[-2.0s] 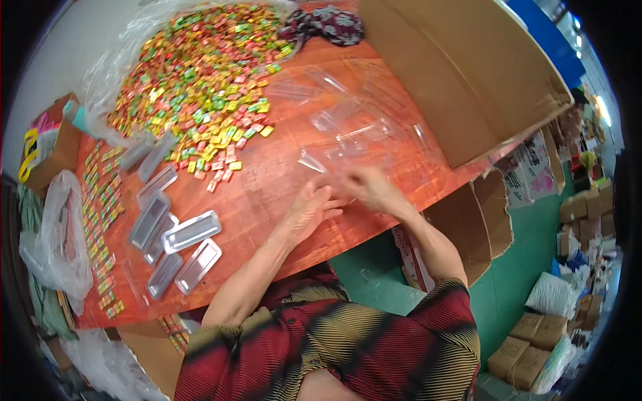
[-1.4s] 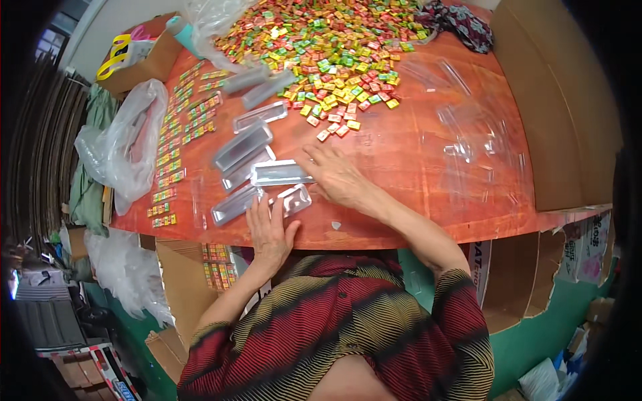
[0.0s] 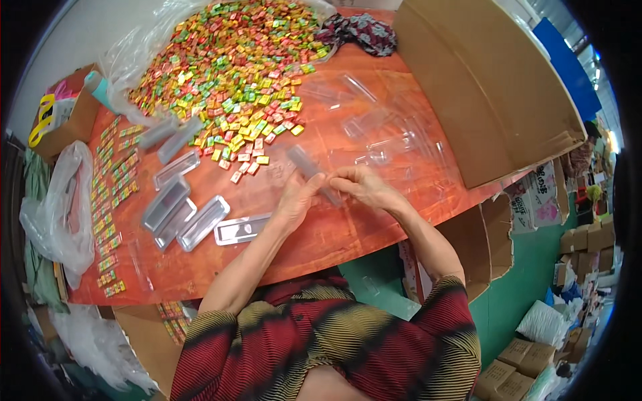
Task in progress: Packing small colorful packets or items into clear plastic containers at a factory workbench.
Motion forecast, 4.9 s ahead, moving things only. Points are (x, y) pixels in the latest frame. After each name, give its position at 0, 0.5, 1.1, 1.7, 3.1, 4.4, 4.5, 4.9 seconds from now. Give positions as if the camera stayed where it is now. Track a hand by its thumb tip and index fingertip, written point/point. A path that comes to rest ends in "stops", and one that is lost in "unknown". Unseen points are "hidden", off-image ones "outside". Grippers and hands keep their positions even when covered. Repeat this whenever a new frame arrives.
stack of clear plastic trays: (314, 175) (316, 181) (322, 185) (344, 196) (324, 172) (317, 146) (318, 143) (321, 142)
left hand: (323, 177)/(323, 171) (324, 182)/(328, 176) (325, 184)/(330, 182) (347, 196)/(351, 196) (329, 166)/(333, 166) (322, 145)/(324, 143) (321, 143)/(324, 140) (324, 141)/(330, 138)
right hand: (332, 188)/(327, 191) (329, 190)/(331, 196) (330, 190)/(334, 188) (352, 212)/(354, 218) (374, 135)/(377, 133) (363, 106)/(365, 97) (364, 100)/(368, 86) (338, 140)/(341, 143)

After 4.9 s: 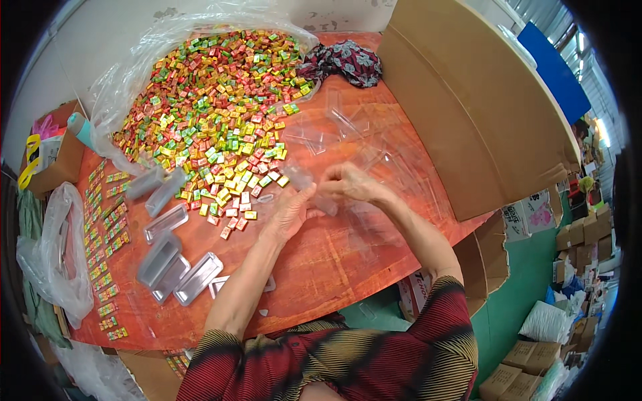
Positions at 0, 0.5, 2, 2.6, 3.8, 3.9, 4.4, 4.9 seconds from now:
stack of clear plastic trays: (309, 190) (310, 194) (320, 202) (313, 200) (320, 200) (321, 197) (309, 192) (331, 204)
left hand: (313, 186)/(319, 181) (314, 188)/(320, 184) (324, 198)/(336, 194) (319, 193)/(329, 194) (323, 195)/(335, 189) (325, 192)/(333, 188) (310, 185)/(318, 180) (326, 197)/(332, 189)
right hand: (327, 183)/(330, 185) (319, 202)/(321, 204) (331, 210)/(338, 217) (320, 211)/(323, 210) (328, 204)/(334, 212) (331, 198)/(337, 205) (321, 193)/(323, 184) (336, 199)/(339, 202)

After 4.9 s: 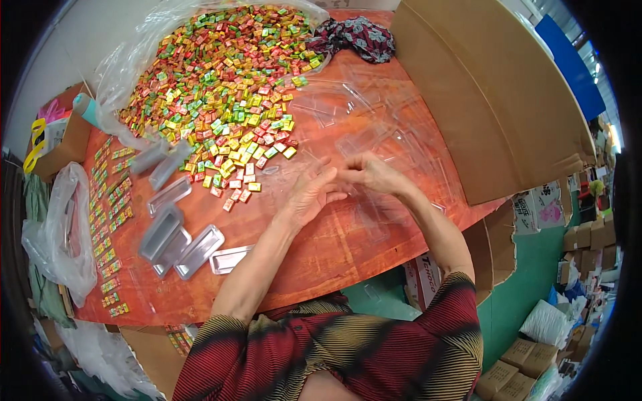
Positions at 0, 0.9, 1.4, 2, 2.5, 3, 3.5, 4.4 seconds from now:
stack of clear plastic trays: (238, 260) (257, 245) (276, 218) (301, 214) (307, 205) (309, 206) (311, 200) (306, 201)
left hand: (335, 170)/(341, 163) (252, 275)/(257, 271) (279, 210)/(278, 197) (303, 202)/(306, 189) (317, 189)/(314, 181) (313, 192)/(313, 184) stops
right hand: (345, 173)/(347, 176) (271, 243)/(273, 232) (300, 227)/(301, 219) (315, 221)/(318, 224) (377, 148)/(378, 149) (324, 207)/(328, 209) (343, 171)/(349, 170) (356, 152)/(362, 147)

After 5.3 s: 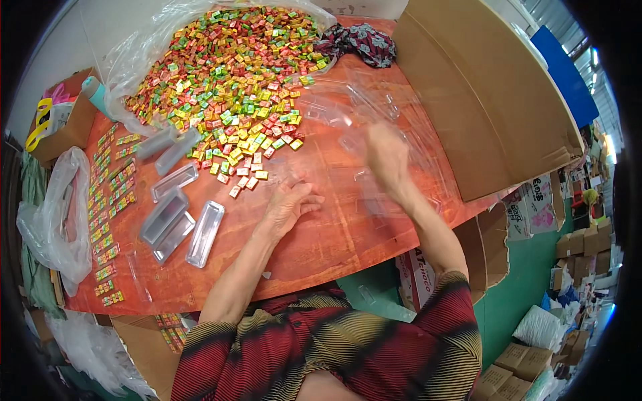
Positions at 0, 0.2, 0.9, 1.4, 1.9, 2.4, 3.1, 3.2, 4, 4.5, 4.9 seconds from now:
stack of clear plastic trays: (205, 234) (205, 234) (205, 234) (237, 241) (269, 199) (305, 181) (304, 151) (308, 148) (305, 139) (270, 133) (264, 136)
left hand: (312, 189)/(312, 176) (314, 182)/(311, 170) (262, 217)/(257, 206) (235, 259)/(216, 242) (279, 200)/(275, 188) (308, 176)/(302, 161) (307, 149)/(310, 142) (309, 149)/(313, 140) (303, 136)/(308, 130) (266, 134)/(269, 129) (258, 138)/(262, 132)
right hand: (368, 143)/(370, 141) (330, 183)/(331, 176) (340, 131)/(338, 120) (253, 246)/(243, 228) (292, 214)/(292, 208) (319, 186)/(323, 192) (355, 124)/(363, 126) (385, 89)/(393, 91) (310, 141)/(308, 143) (305, 65)/(313, 64) (264, 76)/(276, 67)

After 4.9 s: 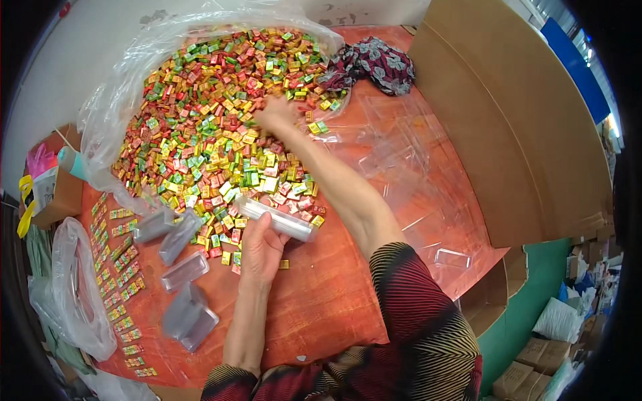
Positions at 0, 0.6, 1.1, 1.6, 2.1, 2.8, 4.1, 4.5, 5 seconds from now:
stack of clear plastic trays: (276, 219) (273, 213) (299, 215) (311, 212) (324, 208) (325, 206) (352, 214) (337, 210) (349, 231)
left hand: (268, 216)/(271, 200) (263, 209)/(265, 197) (296, 202)/(296, 193) (311, 200)/(313, 195) (325, 198)/(326, 191) (322, 196)/(325, 189) (351, 200)/(353, 188) (331, 195)/(335, 192) (343, 212)/(352, 202)
right hand: (262, 118)/(274, 103) (250, 148)/(256, 139) (307, 212)/(312, 215) (359, 149)/(354, 139) (335, 210)/(338, 214) (335, 216)/(338, 209) (354, 211)/(358, 213) (377, 146)/(380, 134) (348, 229)/(353, 232)

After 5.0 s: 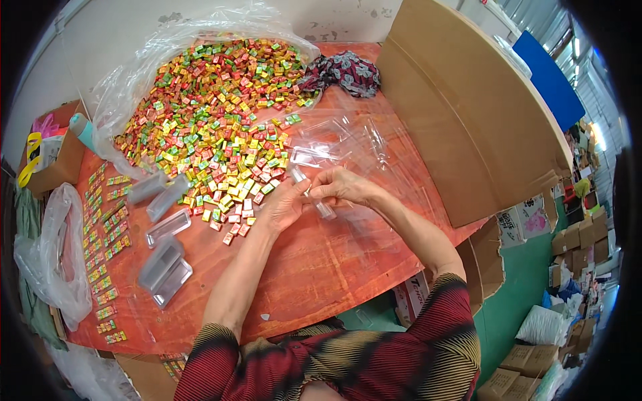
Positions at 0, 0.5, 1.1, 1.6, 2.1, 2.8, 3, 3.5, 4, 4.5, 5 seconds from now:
stack of clear plastic trays: (312, 192) (319, 192) (328, 211) (331, 214) (325, 216) (329, 238) (311, 239) (333, 244) (336, 239) hidden hidden
left hand: (309, 180)/(318, 177) (322, 181)/(323, 180) (330, 202)/(334, 199) (328, 203)/(328, 198) (330, 208)/(330, 206) (330, 232)/(332, 223) (315, 231)/(317, 224) (330, 230)/(333, 219) (330, 225)/(335, 213) (331, 230)/(330, 211) (235, 288)/(242, 283)
right hand: (312, 194)/(317, 199) (383, 145)/(387, 136) (333, 213)/(337, 219) (331, 221)/(334, 219) (380, 186)/(384, 185) (337, 245)/(342, 246) (348, 210)/(354, 201) (332, 253)/(336, 255) (343, 237)/(348, 243) (358, 218)/(358, 213) (192, 259)/(169, 242)

